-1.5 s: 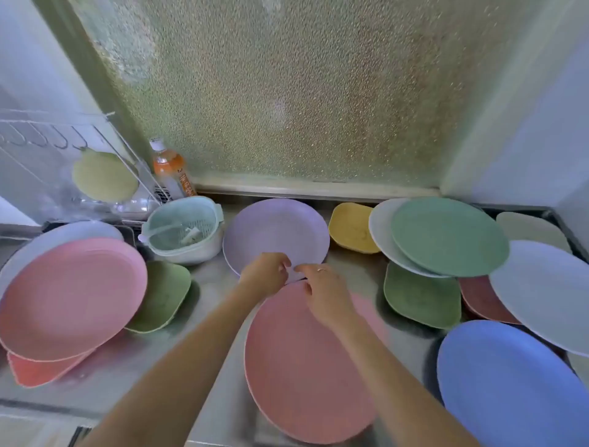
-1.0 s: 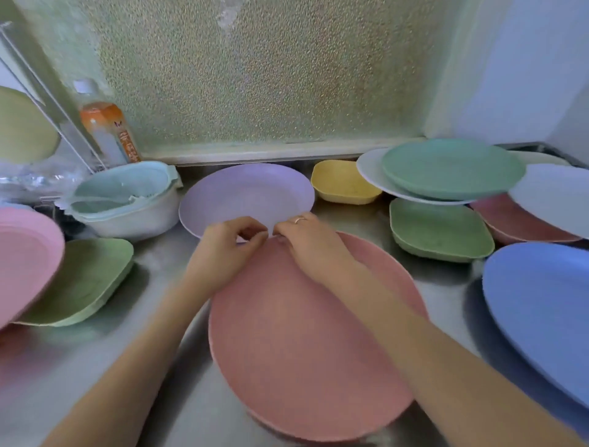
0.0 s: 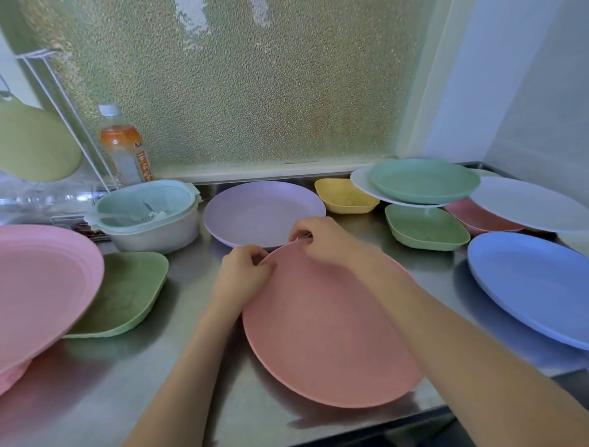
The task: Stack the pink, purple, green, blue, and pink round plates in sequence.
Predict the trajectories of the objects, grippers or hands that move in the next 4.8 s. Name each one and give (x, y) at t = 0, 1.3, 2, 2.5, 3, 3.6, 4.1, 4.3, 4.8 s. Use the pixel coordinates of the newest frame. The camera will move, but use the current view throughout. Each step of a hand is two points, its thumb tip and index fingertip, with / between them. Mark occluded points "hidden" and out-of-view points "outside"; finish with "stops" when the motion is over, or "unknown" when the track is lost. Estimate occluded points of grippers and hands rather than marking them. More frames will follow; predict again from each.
large pink round plate: (335, 321) (303, 340) (310, 343) (313, 345) (324, 328) stops
purple round plate: (264, 213) (315, 271) (310, 273) (312, 272) (318, 265) (322, 258) (310, 280) (315, 304) (320, 310)
green round plate: (423, 181) (423, 181) (423, 181) (423, 181) (423, 181) (413, 182) (328, 218) (326, 250) (329, 253)
left hand: (269, 261)/(275, 263) (225, 227)/(241, 234) (255, 248)/(268, 236) (247, 242)/(262, 247) (249, 243)/(266, 234) (251, 241)/(272, 236) (245, 229)/(272, 234) (246, 228)/(273, 231) (265, 243)/(280, 225)
right hand: (310, 243)/(291, 244) (356, 322)/(348, 324) (381, 280)/(383, 245) (388, 288)/(385, 246) (418, 208)/(426, 187) (422, 198)/(412, 192) (352, 259)/(338, 251) (352, 300)/(333, 289) (341, 294)/(326, 294)

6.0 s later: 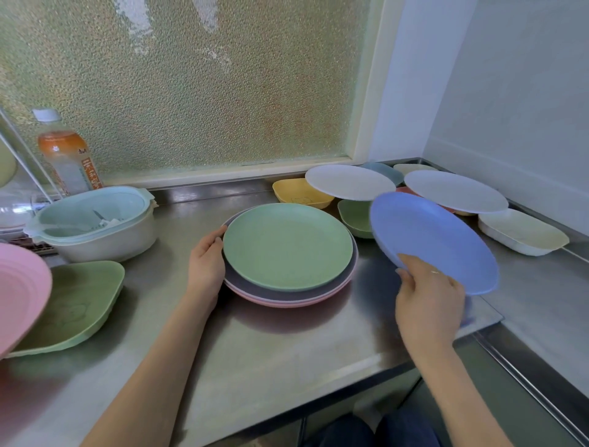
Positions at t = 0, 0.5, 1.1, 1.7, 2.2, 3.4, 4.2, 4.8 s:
purple round plate: (289, 296) (280, 304) stops
blue round plate: (433, 241) (292, 230) (287, 241) (289, 244) (231, 258) (278, 293) stops
smaller pink round plate: (14, 293) (14, 293) (14, 293) (14, 293) (14, 293) (102, 221) (233, 259) (264, 248)
left hand: (219, 242)/(229, 224) (220, 243)/(237, 226) (222, 235)/(236, 241) (222, 237)/(238, 243) (136, 262)/(153, 268) (160, 279)/(185, 250) (183, 243)/(182, 231) (204, 249)/(207, 239)
right hand: (407, 277)/(400, 260) (298, 273)/(271, 258) (285, 280)/(264, 272) (337, 255)/(351, 235) (289, 259)/(296, 239) (267, 268)/(274, 236) (299, 256)/(309, 235) (321, 251)/(332, 227)

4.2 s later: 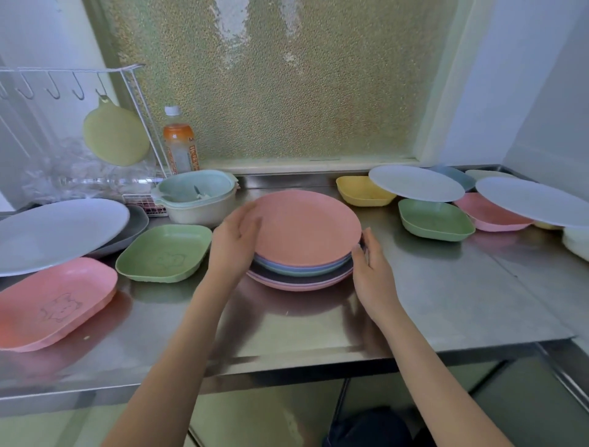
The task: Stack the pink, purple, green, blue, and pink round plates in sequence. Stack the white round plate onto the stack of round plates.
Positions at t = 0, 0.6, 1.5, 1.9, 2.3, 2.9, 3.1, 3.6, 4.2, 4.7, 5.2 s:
smaller pink round plate: (302, 228) (327, 223) (339, 216) (337, 208) (335, 203) (327, 232) (327, 232) hidden hidden hidden hidden
white round plate: (416, 182) (416, 182) (416, 182) (411, 179) (413, 179) (356, 199) (343, 221) (342, 229) (341, 231) (355, 233) (368, 244)
white round plate: (536, 201) (536, 201) (536, 201) (536, 201) (536, 201) (536, 201) (536, 201) (536, 201) (536, 201) (535, 190) (521, 185)
left hand: (260, 215)/(259, 207) (274, 224)/(276, 217) (287, 225)/(290, 213) (288, 228)/(292, 213) (288, 227)/(291, 212) (285, 220)/(291, 213) (275, 214)/(293, 225) (284, 218)/(288, 207) (289, 219)/(289, 205) (309, 221)/(301, 200) (325, 233)/(322, 202)
right hand: (355, 240)/(366, 223) (376, 239)/(390, 219) (420, 208)/(424, 198) (401, 201)/(402, 187) (411, 193)/(403, 189) (379, 235)/(345, 215) (359, 254)/(330, 233) (344, 268)/(326, 246) (466, 207)/(475, 194) (506, 218)/(499, 205) (514, 207)/(499, 190)

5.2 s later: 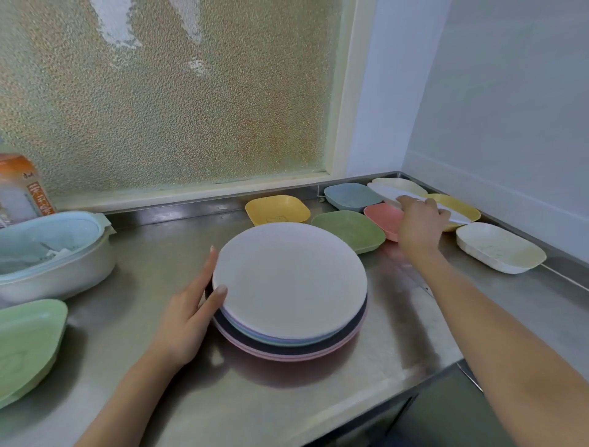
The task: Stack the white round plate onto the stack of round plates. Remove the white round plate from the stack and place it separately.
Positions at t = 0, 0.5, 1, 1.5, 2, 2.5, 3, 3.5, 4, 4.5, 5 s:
white round plate: (419, 203) (304, 238) (293, 273) (293, 269) (247, 269) (224, 265) stops
white round plate: outside outside outside outside outside outside outside outside outside outside (55, 242)
left hand: (223, 288)/(219, 246) (211, 279)/(218, 249) (217, 279)/(219, 250) (218, 278)/(219, 249) (156, 284)/(177, 260) (78, 321)/(69, 302) (42, 358)/(47, 358) outside unknown
right hand: (417, 219)/(402, 202) (338, 288)/(303, 260) (267, 354)/(279, 348) (351, 275)/(360, 242) (300, 278)/(314, 251) (258, 282)/(280, 244) (200, 322)/(196, 275) outside outside outside (114, 289)/(65, 276)

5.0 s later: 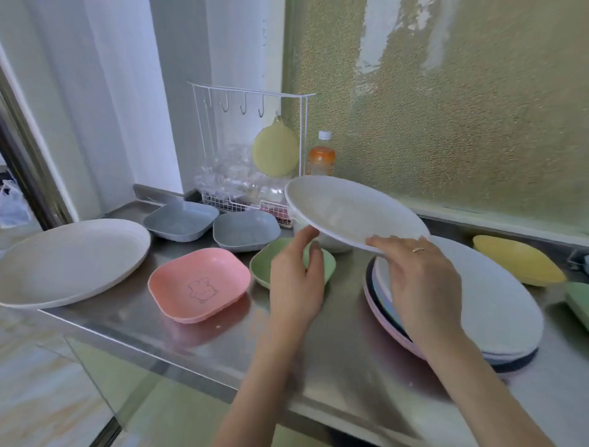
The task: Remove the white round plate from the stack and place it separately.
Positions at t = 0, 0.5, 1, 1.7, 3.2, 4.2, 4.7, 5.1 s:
white round plate: (450, 344) (450, 344) (450, 344) (450, 344) (456, 349) outside outside outside
white round plate: (479, 300) (479, 300) (479, 300) (479, 300) (477, 352) outside outside outside
white round plate: (355, 214) (486, 277) (465, 285) (462, 288) (474, 298) outside outside outside
left hand: (312, 243)/(318, 224) (397, 262)/(393, 244) (377, 271)/(391, 253) (384, 261)/(384, 275) (362, 280)/(381, 261) unknown
right hand: (402, 263)/(379, 241) (516, 339)/(487, 308) (474, 332)/(449, 310) (521, 311)/(508, 304) (532, 325)/(526, 313) outside outside outside

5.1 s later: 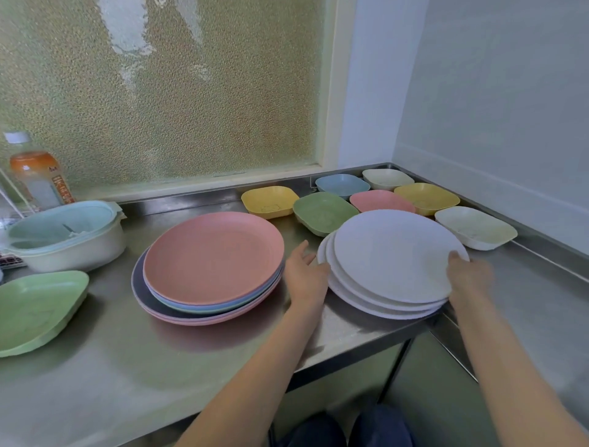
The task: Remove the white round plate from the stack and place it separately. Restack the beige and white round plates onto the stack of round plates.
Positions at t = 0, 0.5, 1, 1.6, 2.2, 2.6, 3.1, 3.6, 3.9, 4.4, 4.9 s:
white round plate: (377, 311) (364, 271) (368, 270) (368, 270) (368, 270) (368, 270) (368, 270) (368, 270) hidden hidden hidden
white round plate: (387, 303) (439, 301) (491, 330) (536, 333) (536, 333) (536, 333) (536, 333) hidden hidden hidden hidden
white round plate: (401, 256) (489, 270) (561, 313) outside outside outside outside hidden hidden hidden hidden
left hand: (325, 267)/(305, 243) (309, 269)/(310, 240) (323, 266)/(331, 240) (334, 267)/(345, 246) (353, 272)/(362, 260) (370, 277)/(378, 262) (354, 293)/(350, 307) (101, 309)/(119, 301) outside outside outside
right hand: (455, 251)/(466, 262) (558, 280)/(559, 293) outside outside outside outside/(588, 303) (370, 287)/(361, 287) (127, 307)/(111, 287) outside outside (17, 272)/(48, 218)

